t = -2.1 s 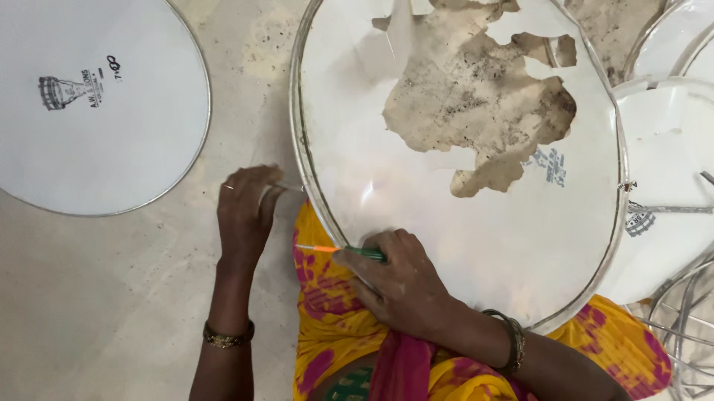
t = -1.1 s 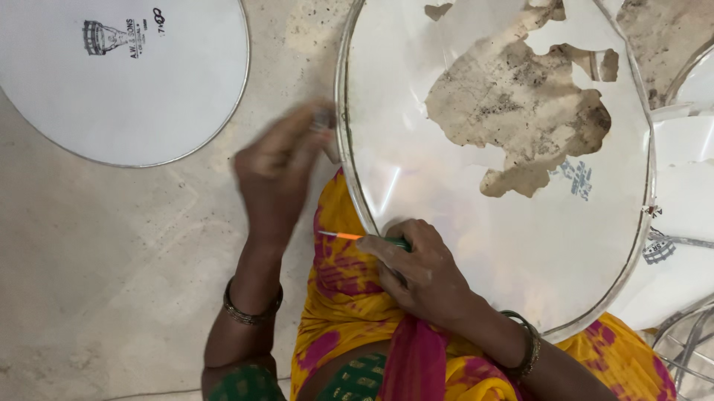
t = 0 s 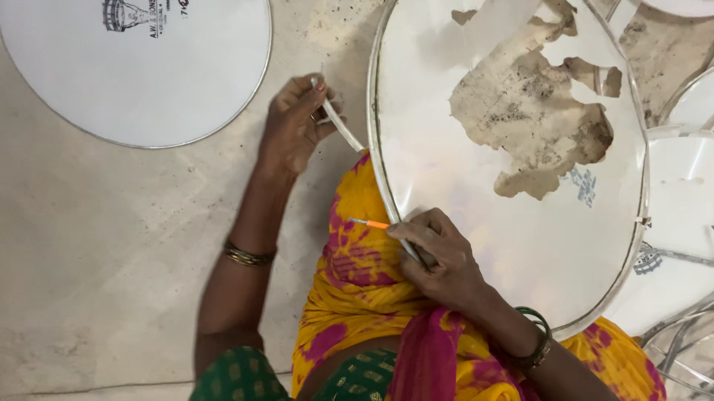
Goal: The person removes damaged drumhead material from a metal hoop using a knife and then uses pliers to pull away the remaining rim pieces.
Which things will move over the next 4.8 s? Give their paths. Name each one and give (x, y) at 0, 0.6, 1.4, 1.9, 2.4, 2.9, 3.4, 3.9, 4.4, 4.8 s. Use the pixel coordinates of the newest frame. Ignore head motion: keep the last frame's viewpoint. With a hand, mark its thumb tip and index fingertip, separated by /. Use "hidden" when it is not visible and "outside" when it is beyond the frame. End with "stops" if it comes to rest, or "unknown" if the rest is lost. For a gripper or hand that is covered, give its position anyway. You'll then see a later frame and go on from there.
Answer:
torn white drumhead with metal hoop: (508, 154) (505, 160) (504, 151) (502, 153) (497, 145) (493, 121) (485, 119) (483, 120) (480, 123) (472, 121)
green and orange screwdriver-like knife: (393, 229) (440, 206) (403, 220) (407, 222) (388, 216) (411, 222) (435, 229) (427, 215) (398, 214) (399, 210)
left hand: (322, 81)/(325, 74) (387, 36)/(394, 42) (355, 109)/(352, 112) (356, 116)/(352, 111) (355, 120)/(354, 100) (357, 120)/(350, 89) (355, 120)/(345, 87) (357, 116)/(345, 81) (356, 114)/(348, 85) (354, 112)/(348, 96)
right hand: (407, 257)/(391, 229) (453, 220)/(439, 205) (415, 240)/(403, 208) (420, 233)/(398, 205) (392, 253)/(396, 211) (382, 240)/(392, 204) (436, 240)/(437, 217) (422, 221)/(420, 204) (398, 240)/(405, 216) (396, 228)/(402, 205)

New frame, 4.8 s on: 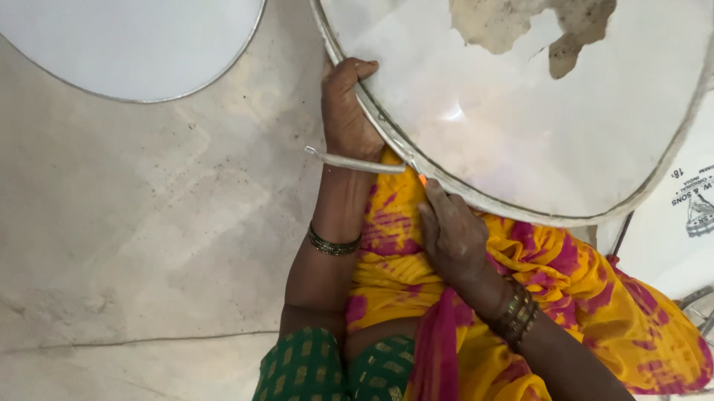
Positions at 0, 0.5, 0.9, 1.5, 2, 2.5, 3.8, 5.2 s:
torn white drumhead with metal hoop: (519, 67) (630, 93) (681, 206) (687, 226) (685, 231) (689, 229) outside outside
green and orange screwdriver-like knife: (425, 182) (492, 247) (522, 258) (547, 262) (547, 264) (548, 262) (559, 258) (603, 278)
left hand: (367, 63)/(359, 41) (459, 78)/(453, 84) (554, 96)/(543, 95) (586, 94)/(585, 90) (582, 82)/(596, 52) (581, 88)/(591, 54) (599, 92)/(603, 87) (630, 109)/(634, 19)
right hand: (422, 201)/(430, 177) (474, 263)/(495, 233) (507, 279)/(532, 240) (538, 283)/(550, 249) (543, 284)/(554, 250) (544, 281)/(554, 250) (548, 273)/(581, 259) (592, 299)/(619, 286)

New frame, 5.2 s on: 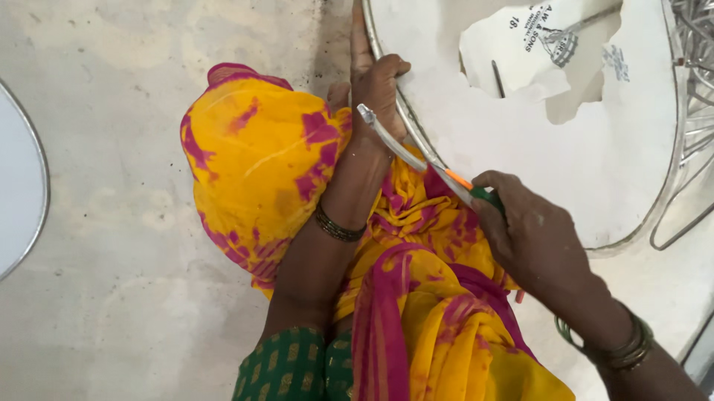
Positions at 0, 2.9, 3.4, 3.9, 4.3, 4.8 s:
torn white drumhead with metal hoop: (524, 89) hidden outside outside outside outside
green and orange screwdriver-like knife: (469, 186) outside outside outside outside hidden

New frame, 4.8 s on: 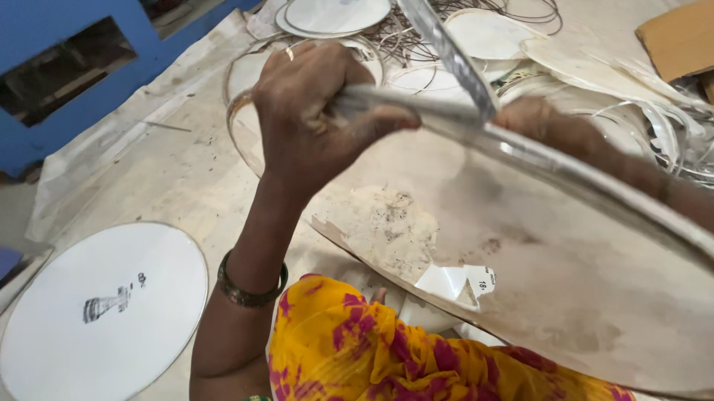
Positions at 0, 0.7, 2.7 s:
torn white drumhead with metal hoop: (480, 228) (441, 179) (370, 128)
green and orange screwdriver-like knife: (511, 91) (468, 62) hidden
left hand: (421, 131)/(358, 101) (411, 75)/(349, 78) (372, 165)/(355, 151)
right hand: (508, 110)/(510, 140) (505, 70)/(538, 89) unknown

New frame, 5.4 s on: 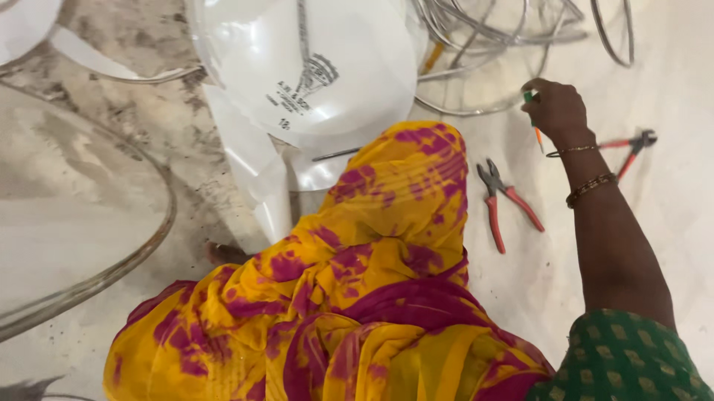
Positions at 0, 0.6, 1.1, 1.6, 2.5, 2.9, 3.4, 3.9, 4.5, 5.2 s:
green and orange screwdriver-like knife: (533, 117) (557, 156) stops
large red-handled pliers: (502, 198) (520, 180) (564, 133) (282, 207) (240, 204) (240, 209) (251, 221) (235, 221) (239, 238) (244, 241)
right hand: (523, 106)/(528, 92) (515, 201)/(523, 191) (559, 143)/(547, 125) (307, 231)/(278, 210) (278, 222)/(277, 208) (276, 226)/(270, 214) (290, 238)/(286, 225) (285, 240)/(253, 227) (280, 234)/(282, 251) (268, 245)/(242, 237)

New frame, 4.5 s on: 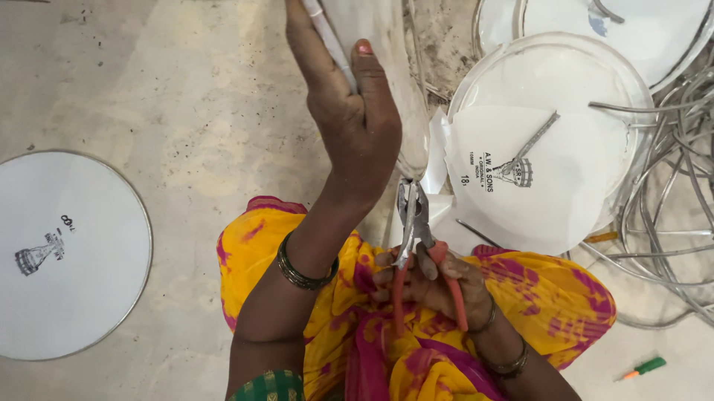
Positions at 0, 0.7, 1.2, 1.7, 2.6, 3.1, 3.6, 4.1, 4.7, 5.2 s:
torn white drumhead with metal hoop: (385, 67) (376, 55) (377, 53) (370, 52) (370, 53) (382, 60) (397, 52) (396, 53) (391, 55) (387, 57)
large red-handled pliers: (422, 245) (413, 249) (426, 253) (432, 251) (442, 248) (449, 246) (438, 244) (426, 248) (419, 225) (417, 231)
left hand: (358, 48)/(300, 5) (385, 54)/(330, 6) (394, 65)/(338, 15) (392, 70)/(336, 26) (392, 83)/(318, 40) (398, 92)/(326, 47) (411, 71)/(354, 21) (380, 37)/outside (361, 41)/outside (361, 45)/outside
right hand: (447, 264)/(431, 276) (428, 264)/(390, 243) (445, 268)/(406, 252) (445, 271)/(415, 263) (472, 259)/(437, 250) (492, 246)/(426, 248) (470, 243)/(413, 244) (423, 279)/(405, 224) (425, 271)/(404, 213) (423, 278)/(396, 219)

